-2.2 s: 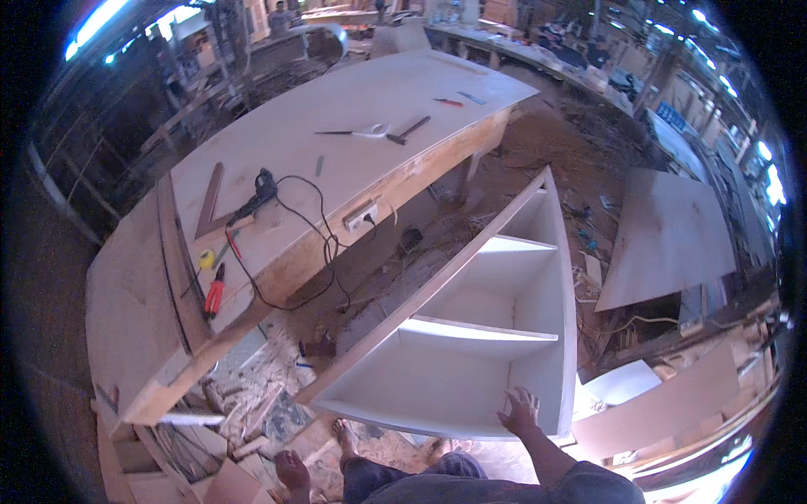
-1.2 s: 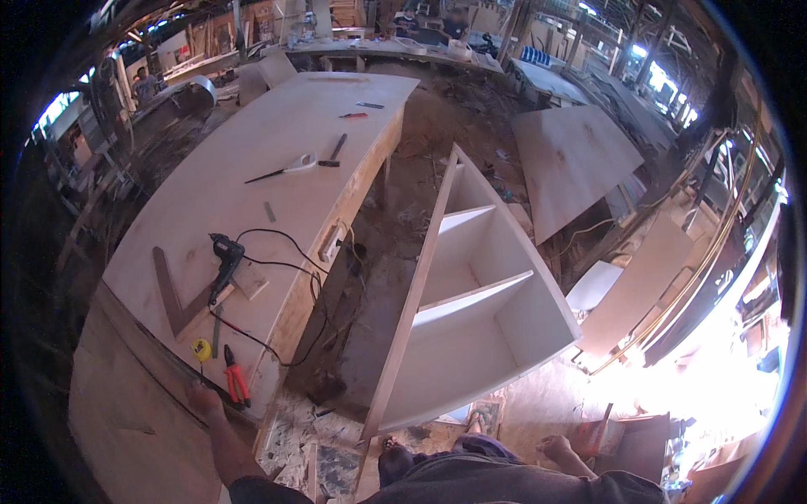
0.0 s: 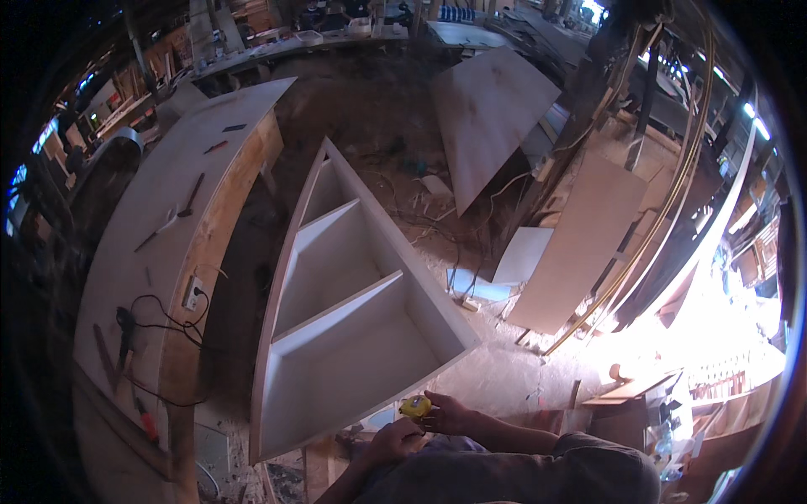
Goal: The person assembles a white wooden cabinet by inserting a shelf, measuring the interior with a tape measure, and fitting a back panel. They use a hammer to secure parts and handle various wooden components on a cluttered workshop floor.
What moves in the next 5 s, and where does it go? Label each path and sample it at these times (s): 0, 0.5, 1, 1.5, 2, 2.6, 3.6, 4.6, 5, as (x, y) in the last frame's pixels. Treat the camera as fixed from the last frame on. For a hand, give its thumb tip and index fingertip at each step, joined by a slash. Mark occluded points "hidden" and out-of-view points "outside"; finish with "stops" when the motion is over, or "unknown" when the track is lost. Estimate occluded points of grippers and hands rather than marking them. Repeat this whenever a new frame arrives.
yellow tape measure: (415, 406) (447, 384) (483, 355) (493, 308) (445, 258) (436, 263) (432, 262) (441, 247) (427, 258)
left hand: (417, 438)/(416, 431) (423, 386)/(423, 391) (468, 353)/(469, 354) (424, 339)/(423, 341) (381, 299)/(375, 326) (377, 297)/(368, 318) (376, 304)/(361, 322) (377, 298)/(364, 320) (333, 327)/(313, 346)
right hand: (428, 394)/(414, 407) (441, 395)/(443, 376) (478, 360)/(478, 349) (488, 315)/(484, 315) (444, 261)/(444, 258) (430, 269)/(424, 262) (424, 266)/(419, 259) (429, 253)/(427, 247) (417, 263)/(413, 257)

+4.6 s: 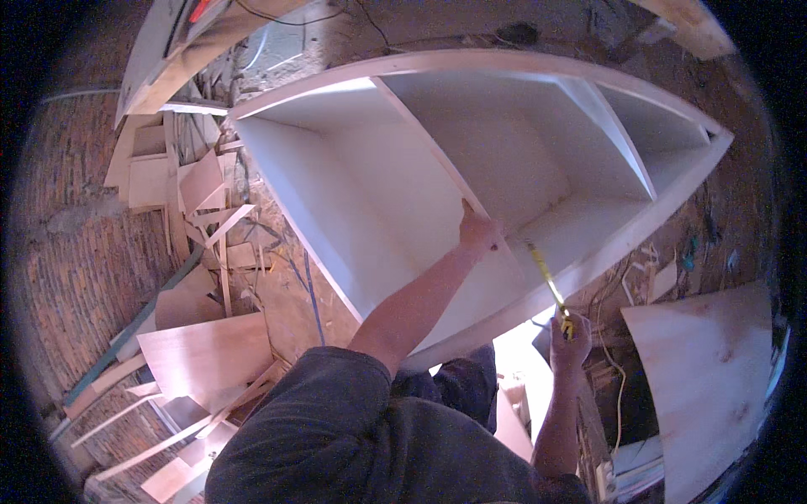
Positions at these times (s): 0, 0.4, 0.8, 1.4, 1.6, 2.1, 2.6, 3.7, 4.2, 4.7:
yellow tape measure: (567, 326) (552, 306) (559, 321) (548, 326) (545, 327) (544, 331) (542, 332) hidden (542, 250) (540, 259)
large white shelf panel: (449, 170) (447, 174) (458, 179) (451, 171) (450, 171) (446, 171) (445, 169) (461, 182) (466, 189) (459, 172)
left hand: (498, 224)/(466, 201) (445, 157)/(405, 134) (415, 105)/(369, 83) (413, 106)/(381, 73) (414, 105)/(381, 73) (412, 108)/(379, 72) (409, 107)/(379, 72) (401, 100)/(373, 70) (402, 90)/(378, 63) (408, 98)/(379, 68)
right hand: (555, 319)/(566, 316) (541, 301)/(551, 296) (546, 317)/(555, 314) (535, 319)/(544, 316) (534, 323)/(543, 319) (533, 326)/(541, 322) (532, 327)/(540, 324) (526, 255)/(533, 232) (519, 280)/(539, 265) (528, 279)/(534, 275)

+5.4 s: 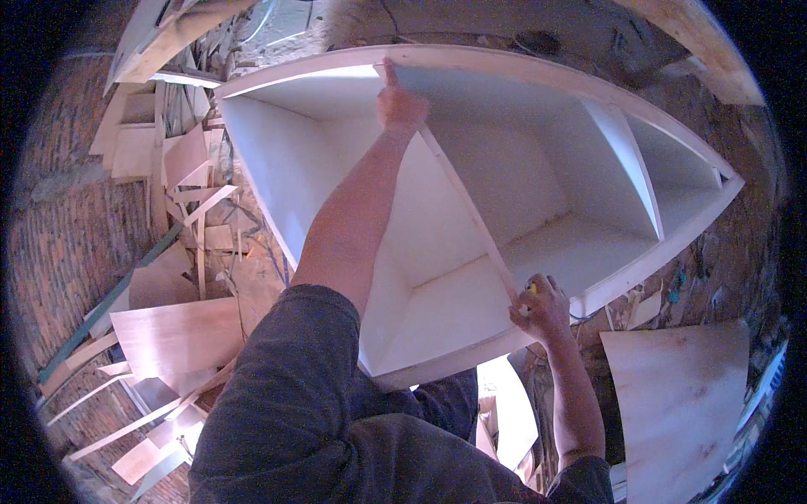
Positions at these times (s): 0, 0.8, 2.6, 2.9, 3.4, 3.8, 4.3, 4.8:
yellow tape measure: (531, 290) (520, 293) (501, 303) (502, 297) (515, 290) (517, 290) (518, 292) (509, 294)
large white shelf panel: (459, 186) (452, 190) (428, 185) (432, 183) (452, 186) (447, 183) (445, 177) (442, 174)
left hand: (417, 102)/(383, 59) (397, 95)/(374, 59) (364, 93)/(352, 86) (362, 84)/(347, 80) (377, 70)/(341, 64) (377, 72)/(339, 46) (390, 73)/(344, 42) (391, 73)/(361, 43)
right hand: (518, 307)/(525, 303) (509, 306)/(496, 289) (493, 324)/(487, 306) (493, 321)/(495, 313) (504, 312)/(503, 299) (505, 310)/(508, 303) (504, 311)/(501, 300) (496, 313)/(501, 311)

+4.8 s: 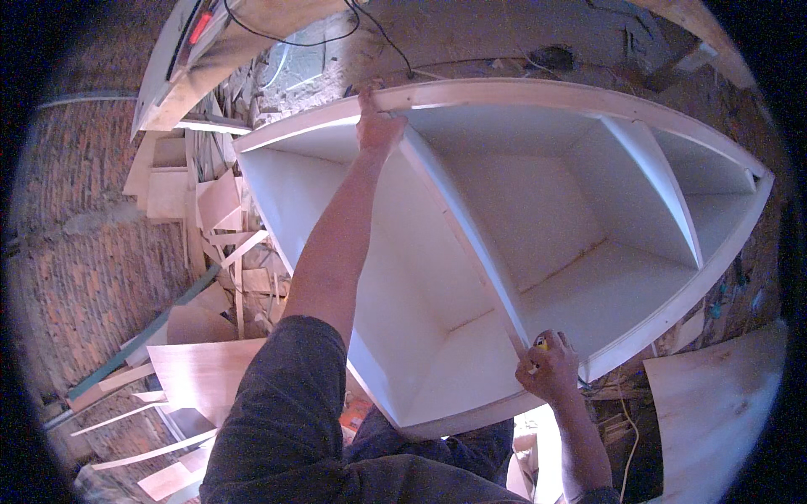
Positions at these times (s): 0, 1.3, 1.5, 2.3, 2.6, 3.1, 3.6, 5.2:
yellow tape measure: (541, 344) (553, 341) (558, 331) (554, 342) (550, 343) (549, 345) (558, 338) (598, 455)
large white shelf panel: (464, 223) (476, 240) (475, 237) (471, 221) (471, 219) (473, 222) (471, 232) (442, 239)
left hand: (403, 116)/(368, 87) (387, 95)/(379, 97) (387, 99)/(367, 94) (404, 110)/(367, 87) (401, 112)/(363, 84) (401, 116)/(360, 86) (403, 110)/(364, 86) (377, 100)/(359, 86)
right hand: (527, 364)/(533, 362) (533, 359)/(555, 350) (530, 349)/(548, 349) (535, 367)/(552, 351) (532, 370)/(550, 355) (533, 370)/(548, 354) (537, 354)/(556, 332) (577, 460)/(587, 447)

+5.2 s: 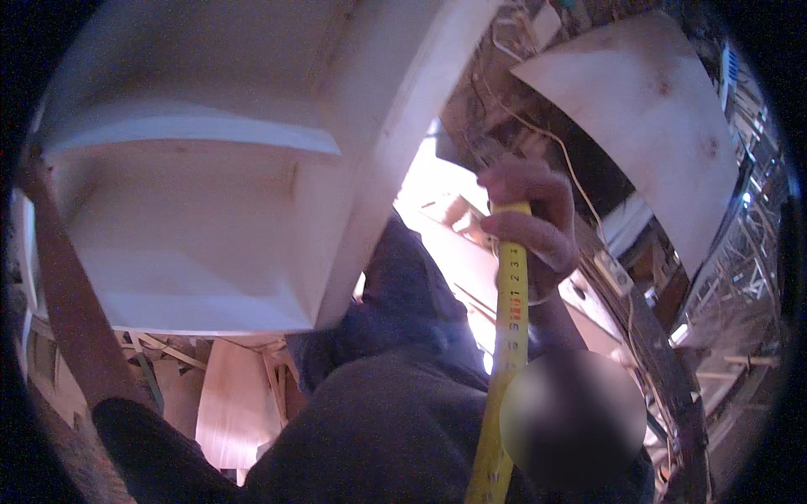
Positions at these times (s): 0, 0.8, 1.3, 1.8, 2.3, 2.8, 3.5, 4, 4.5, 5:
yellow tape measure: (511, 220) (455, 174) (453, 175) (448, 175) (445, 176) (445, 177) (437, 167) (453, 170) (336, 121) (338, 119)
large white shelf panel: (202, 132) (197, 122) (197, 120) (192, 117) (190, 120) (191, 118) (199, 116) (186, 108) (155, 122) (156, 130)
right hand: (480, 248)/(482, 217) (450, 177)/(458, 171) (447, 176)/(454, 172) (442, 175)/(448, 174) (441, 177)/(445, 176) (437, 180)/(443, 178) (445, 172)/(448, 173) (460, 173)/(464, 172) (318, 180)/(308, 134) (306, 161)/(311, 149)

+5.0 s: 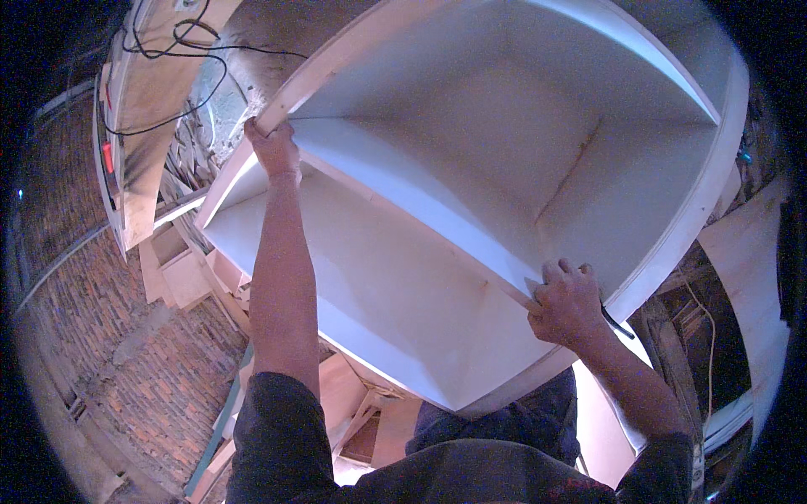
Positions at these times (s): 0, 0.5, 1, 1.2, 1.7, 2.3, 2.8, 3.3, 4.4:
yellow tape measure: (570, 279) (570, 274) (571, 270) (572, 266) (584, 257) (559, 264) (537, 270) (635, 318) (613, 358)
large white shelf panel: (416, 202) (418, 203) (421, 181) (429, 177) (450, 152) (442, 166) (427, 201) (430, 188) (422, 183)
left hand: (285, 121)/(264, 115) (286, 115)/(264, 111) (306, 114)/(254, 132) (325, 135)/(299, 131) (387, 154)/(353, 143) (389, 153)/(368, 134) (344, 156)/(329, 148) (349, 157)/(333, 142) (381, 195)/(336, 182)
right hand: (532, 301)/(536, 289) (545, 304)/(549, 294) (562, 284)/(571, 283) (564, 284)/(572, 282) (575, 277)/(584, 276) (556, 293)/(565, 275) (515, 296)/(546, 277) (606, 288)/(620, 295) (597, 357)/(609, 354)

